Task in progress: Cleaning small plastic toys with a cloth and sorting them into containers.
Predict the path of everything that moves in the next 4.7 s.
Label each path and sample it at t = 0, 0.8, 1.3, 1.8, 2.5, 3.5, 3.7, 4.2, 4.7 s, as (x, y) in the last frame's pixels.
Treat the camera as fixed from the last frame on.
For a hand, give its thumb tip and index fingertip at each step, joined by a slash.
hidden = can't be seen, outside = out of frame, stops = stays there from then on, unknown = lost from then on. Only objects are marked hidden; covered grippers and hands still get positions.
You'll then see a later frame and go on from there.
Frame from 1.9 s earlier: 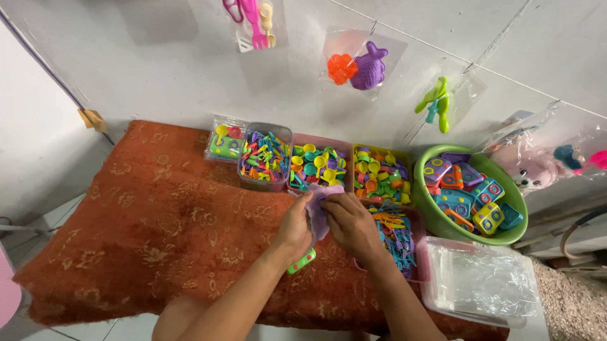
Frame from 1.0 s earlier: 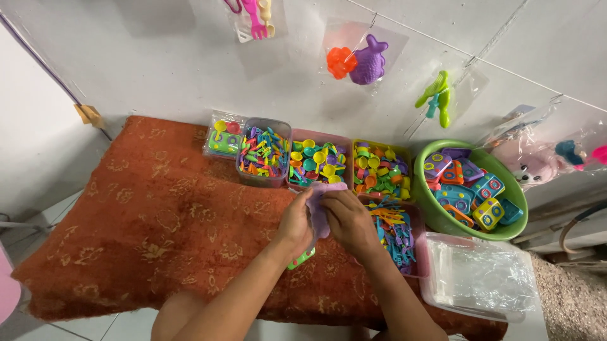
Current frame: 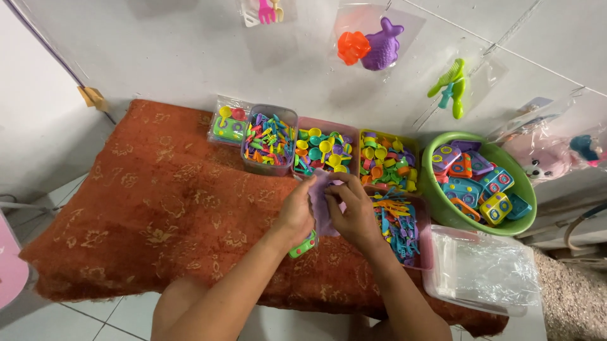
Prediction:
lilac cleaning cloth: (322, 202) (237, 147) (217, 139) (213, 148) (238, 162) (317, 198) (322, 194) (317, 194) (317, 208)
small green toy utensil: hidden hidden hidden hidden (292, 136) (317, 195) (316, 197) (314, 201) (320, 204)
left hand: (316, 175)/(327, 175) (217, 144)/(218, 131) (201, 134)/(207, 127) (205, 138)/(213, 137) (224, 145)/(229, 144) (309, 168)/(315, 176) (309, 177)/(326, 177) (303, 185)/(319, 185) (314, 191)/(331, 193)
right hand: (329, 193)/(326, 193) (304, 227)/(309, 219) (295, 175)/(300, 171) (273, 141)/(270, 135) (289, 144)/(292, 135) (323, 198)/(315, 191) (324, 209)/(317, 197) (319, 214)/(316, 203) (324, 212)/(321, 202)

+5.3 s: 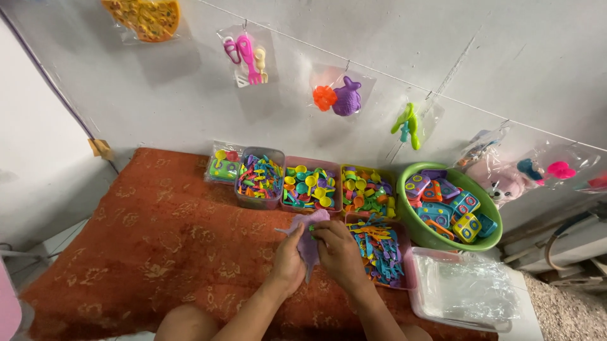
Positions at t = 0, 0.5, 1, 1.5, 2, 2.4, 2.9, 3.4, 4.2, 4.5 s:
small green toy utensil: (311, 229) (307, 236) (316, 232) (305, 243) (315, 232) stops
right hand: (319, 241)/(313, 234) (313, 248)/(308, 240) (321, 244)/(316, 235) (311, 256)/(304, 248) (320, 238)/(315, 237) (323, 238)/(318, 237) (317, 243)/(311, 242) stops

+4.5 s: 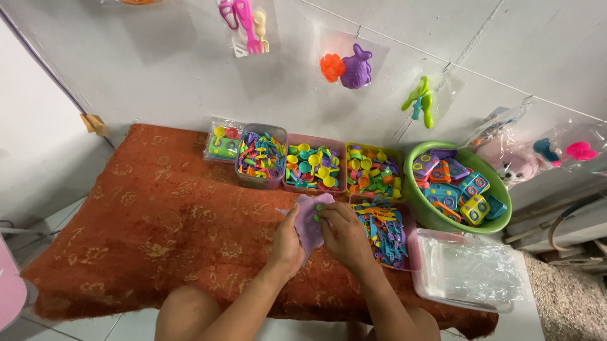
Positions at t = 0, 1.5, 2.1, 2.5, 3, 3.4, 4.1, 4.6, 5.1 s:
lilac cleaning cloth: (309, 222) (317, 224) (315, 222) (318, 234) (315, 229) (317, 227) (316, 229) (314, 226) (317, 230)
left hand: (299, 202)/(313, 201) (309, 216)/(329, 213) (307, 214)/(326, 216) (314, 217)/(329, 220) (305, 211)/(324, 210) (308, 213)/(331, 211) (308, 211)/(333, 209) (305, 210)/(326, 209) (309, 215)/(332, 211)

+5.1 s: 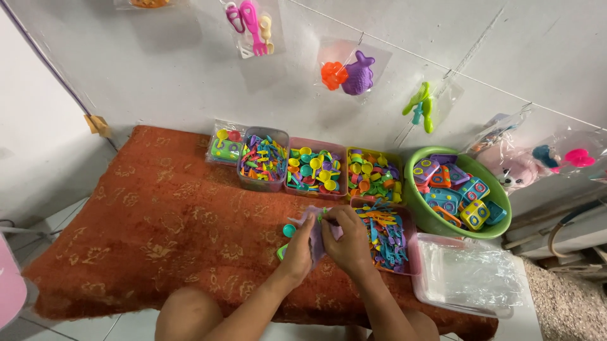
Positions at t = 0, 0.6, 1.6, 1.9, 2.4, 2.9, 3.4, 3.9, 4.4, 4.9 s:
small green toy utensil: (322, 216) (320, 219) (312, 221) (312, 220) (316, 216) (314, 220) (311, 227) (314, 222) stops
left hand: (309, 218)/(332, 214) (306, 215)/(328, 216) (303, 213)/(325, 211) (301, 211)/(322, 209) (302, 215)/(325, 209) (299, 211)/(322, 207) (304, 213)/(325, 215) (303, 214)/(327, 211) (304, 215)/(326, 217) (304, 213)/(330, 206)
right hand: (324, 223)/(326, 218) (323, 230)/(322, 223) stops

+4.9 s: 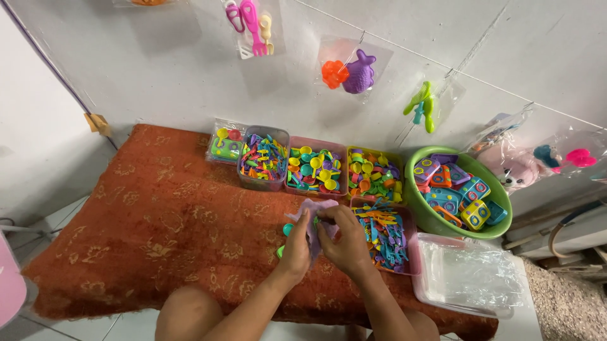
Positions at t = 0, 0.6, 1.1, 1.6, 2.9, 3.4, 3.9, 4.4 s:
left hand: (306, 211)/(332, 205) (305, 212)/(327, 211) (311, 212)/(327, 221) (305, 209)/(325, 211) (302, 208)/(321, 207) (307, 211)/(324, 213) (305, 209)/(325, 209) (307, 208)/(333, 204)
right hand: (320, 229)/(321, 216) (322, 230)/(323, 220) (322, 229)/(320, 220) (319, 234)/(316, 222) (320, 230)/(314, 220) (320, 233)/(314, 224) (318, 235)/(312, 225) (322, 227)/(322, 213)

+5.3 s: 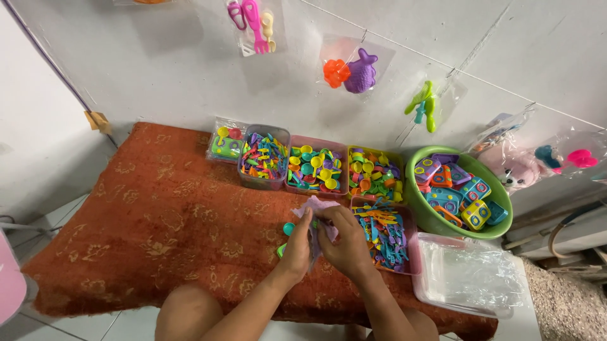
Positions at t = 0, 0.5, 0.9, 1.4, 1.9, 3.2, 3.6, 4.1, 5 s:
small green toy utensil: (315, 224) (323, 214) (316, 219) (313, 221) (319, 217) (322, 220) (321, 219) hidden hidden
left hand: (308, 211)/(330, 214) (316, 218)/(336, 220) (308, 211)/(334, 210) (305, 202)/(325, 205) (303, 194)/(320, 197) (312, 197)/(303, 201) (305, 203)/(310, 205) (304, 207)/(312, 206) (309, 199)/(304, 204)

